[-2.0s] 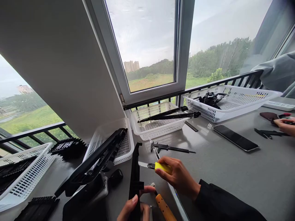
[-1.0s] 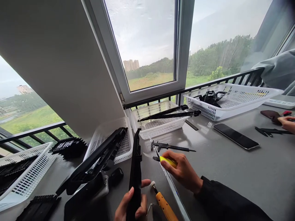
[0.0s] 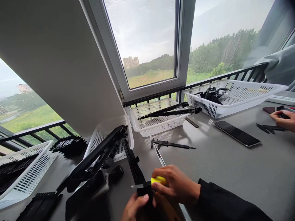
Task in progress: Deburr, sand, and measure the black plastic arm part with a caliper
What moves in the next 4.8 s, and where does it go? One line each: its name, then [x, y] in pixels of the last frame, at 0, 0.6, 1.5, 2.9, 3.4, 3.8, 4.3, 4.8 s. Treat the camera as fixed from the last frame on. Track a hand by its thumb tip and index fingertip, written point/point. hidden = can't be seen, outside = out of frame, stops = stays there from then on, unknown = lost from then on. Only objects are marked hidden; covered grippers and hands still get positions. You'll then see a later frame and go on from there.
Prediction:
long black plastic arm part: [136, 172] [132, 168] [144, 162] [138, 163] [140, 164] [141, 159] [142, 156] [141, 154]
yellow utility knife: [158, 182] [161, 179] [163, 169] [161, 173] [163, 170] [163, 173] [162, 175] [158, 175]
left hand: [147, 194]/[153, 203] [141, 199]/[143, 171] [146, 198]/[149, 189] [148, 192]/[148, 180] [153, 199]/[150, 175] [148, 192]/[144, 171] [142, 183]/[140, 170] [141, 184]/[138, 169]
right hand: [151, 183]/[155, 186] [152, 179]/[161, 187] [155, 164]/[162, 173] [153, 171]/[161, 181] [153, 168]/[161, 178] [152, 171]/[162, 181] [152, 172]/[163, 182] [153, 171]/[159, 188]

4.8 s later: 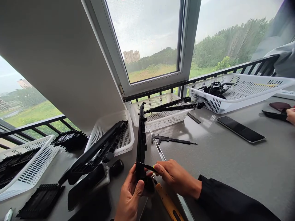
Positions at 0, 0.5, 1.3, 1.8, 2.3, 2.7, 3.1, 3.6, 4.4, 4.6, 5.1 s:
long black plastic arm part: [141, 149] [138, 147] [139, 146] [140, 147] [140, 149] [140, 149] [142, 149] [143, 148] [144, 146] stops
yellow utility knife: [158, 169] [161, 162] [164, 166] [168, 164] [174, 162] [174, 160] [173, 158] [172, 159] stops
left hand: [141, 178]/[138, 163] [138, 175]/[136, 161] [141, 175]/[137, 161] [142, 176]/[139, 161] [143, 178]/[141, 162] [143, 178]/[141, 162] [144, 177]/[142, 162] [145, 177]/[144, 162] [145, 177]/[143, 163] [145, 174]/[144, 161] [145, 172]/[144, 159]
right hand: [153, 165]/[159, 181] [157, 157]/[164, 171] [167, 174]/[152, 155] [173, 177]/[155, 155] [175, 175]/[162, 149] [174, 171]/[168, 147] [176, 172]/[170, 154] [171, 166]/[167, 148] [170, 167]/[165, 153] stops

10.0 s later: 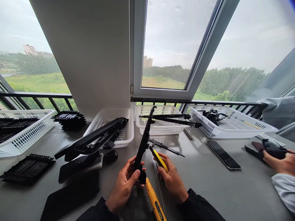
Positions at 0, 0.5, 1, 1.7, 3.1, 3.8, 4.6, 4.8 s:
long black plastic arm part: [143, 143] [144, 144] [144, 143] [142, 144] [138, 142] [136, 143] [140, 141] [141, 138]
yellow utility knife: [160, 160] [160, 161] [161, 161] [152, 162] stops
grey rectangular sanding block: [133, 207] [133, 207] [133, 207] [133, 207] [130, 212] [145, 178] [149, 174] [144, 181]
left hand: [140, 168]/[139, 157] [141, 168]/[139, 157] [141, 168]/[139, 157] [140, 167]/[138, 157] [135, 165]/[135, 156] [132, 165]/[133, 154] [133, 168]/[135, 156] [133, 168]/[135, 155]
right hand: [158, 166]/[156, 154] [158, 166]/[156, 154] [158, 166]/[156, 154] [154, 168]/[146, 158] [127, 211]/[128, 212] [146, 185]/[141, 171] [146, 180]/[145, 169] [143, 185]/[140, 170]

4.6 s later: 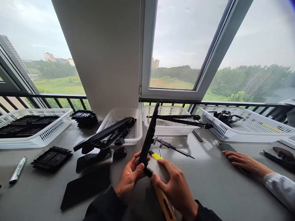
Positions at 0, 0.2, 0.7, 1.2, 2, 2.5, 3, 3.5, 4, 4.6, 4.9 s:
long black plastic arm part: [149, 139] [150, 136] [154, 141] [162, 138] [162, 139] [146, 140] [150, 142] [154, 145] [146, 147] [147, 148] [155, 148]
grey rectangular sanding block: [158, 170] [154, 175] [158, 159] [150, 160] [147, 158] [157, 160] [157, 163] [158, 163] [157, 165] [159, 161] [156, 164]
left hand: [143, 163]/[144, 153] [142, 163]/[144, 152] [141, 165]/[146, 153] [147, 169]/[150, 159] [150, 171]/[151, 160] [148, 173]/[147, 157] [151, 175]/[149, 158] [155, 177]/[155, 164] [158, 176]/[156, 165] [153, 172]/[152, 171] [155, 179]/[154, 177]
right hand: [154, 176]/[153, 166] [152, 181]/[149, 166] [154, 165]/[154, 154] [158, 163]/[144, 153] [156, 161]/[142, 151] [155, 157]/[154, 163] [154, 163]/[158, 166] [156, 158]/[161, 161] [160, 159]/[163, 163] [164, 154]/[167, 160] [160, 157]/[165, 165]

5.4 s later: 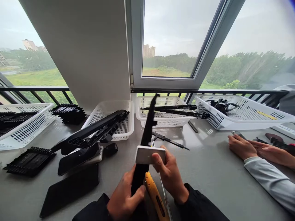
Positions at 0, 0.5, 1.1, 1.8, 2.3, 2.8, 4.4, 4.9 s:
long black plastic arm part: [146, 141] [146, 143] [147, 142] [141, 145] [142, 144] [146, 146] hidden [119, 158]
grey rectangular sanding block: [150, 155] [156, 149] [155, 150] [161, 143] [142, 159] [150, 162] [140, 195] [136, 209]
left hand: [148, 185]/[152, 170] [147, 183]/[150, 162] [147, 183]/[151, 164] [145, 178]/[148, 163] [146, 180]/[150, 160] [141, 171]/[148, 157] unknown
right hand: [156, 149]/[159, 158] [157, 147]/[159, 158] [157, 147]/[157, 157] [169, 144]/[162, 145] [150, 165]/[154, 164] [157, 150]/[164, 162] [143, 180]/[156, 189] [136, 190]/[154, 198]

